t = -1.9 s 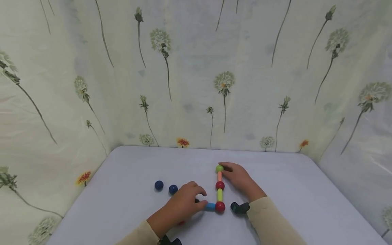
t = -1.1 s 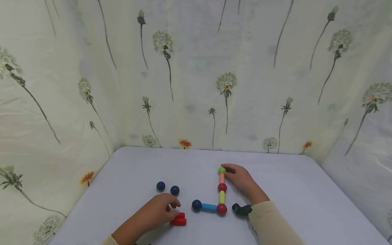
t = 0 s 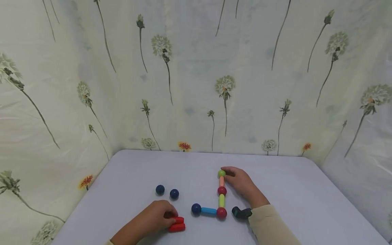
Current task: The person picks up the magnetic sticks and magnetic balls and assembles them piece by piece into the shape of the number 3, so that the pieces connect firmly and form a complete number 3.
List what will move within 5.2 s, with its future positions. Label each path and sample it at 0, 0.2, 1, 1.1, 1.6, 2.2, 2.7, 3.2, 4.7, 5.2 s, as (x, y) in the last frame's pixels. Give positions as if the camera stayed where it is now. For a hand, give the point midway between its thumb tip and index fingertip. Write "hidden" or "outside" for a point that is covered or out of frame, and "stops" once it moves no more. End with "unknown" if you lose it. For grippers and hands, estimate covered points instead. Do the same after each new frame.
red magnetic stick: (177, 220) (177, 220) (181, 205) (183, 202) (192, 189) (204, 177) (208, 176) stops
left hand: (185, 217) (185, 217) (189, 204) (191, 201) (201, 188) (212, 177) (215, 175) (216, 175) (207, 172) (188, 171)

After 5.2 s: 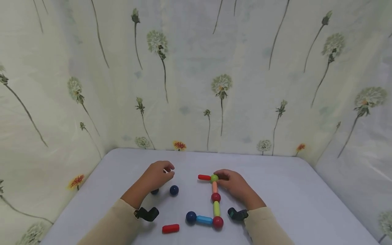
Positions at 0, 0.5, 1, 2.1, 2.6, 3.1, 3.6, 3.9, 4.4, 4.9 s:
dark blue magnetic ball: (154, 191) (154, 191) (149, 188) (150, 187) (154, 183) (169, 176) (184, 175) (187, 174) (192, 176) (194, 178)
left hand: (183, 171) (173, 184) (164, 187) (163, 185) (166, 183) (181, 176) (195, 175) (199, 174) (204, 175) (204, 176)

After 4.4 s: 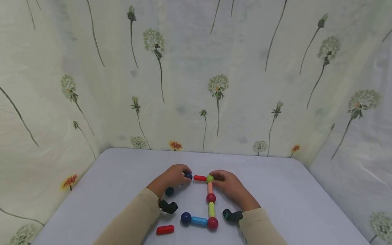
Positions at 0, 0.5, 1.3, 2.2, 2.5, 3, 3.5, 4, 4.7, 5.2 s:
left hand: (199, 176) (199, 176) (199, 176) (199, 176) (198, 175) (190, 175) (182, 215) (177, 228) stops
right hand: (217, 177) (217, 176) (220, 183) (217, 195) stops

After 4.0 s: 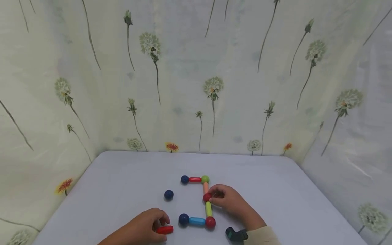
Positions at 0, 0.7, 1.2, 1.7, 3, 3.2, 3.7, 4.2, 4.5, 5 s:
red magnetic stick: (164, 230) (165, 231) (165, 231) (165, 224) (190, 197) (193, 195) (196, 195) (198, 197) stops
left hand: (177, 227) (175, 228) (175, 228) (177, 222) (201, 198) (202, 196) (206, 195) stops

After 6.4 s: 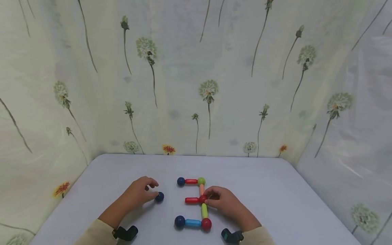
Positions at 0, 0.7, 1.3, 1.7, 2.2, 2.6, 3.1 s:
dark blue magnetic ball: (159, 197) (160, 199) (160, 199) (161, 199) (162, 199) (170, 199) (178, 197)
left hand: (168, 188) (170, 194) (171, 196) (171, 196) (173, 196) (181, 196) (188, 195)

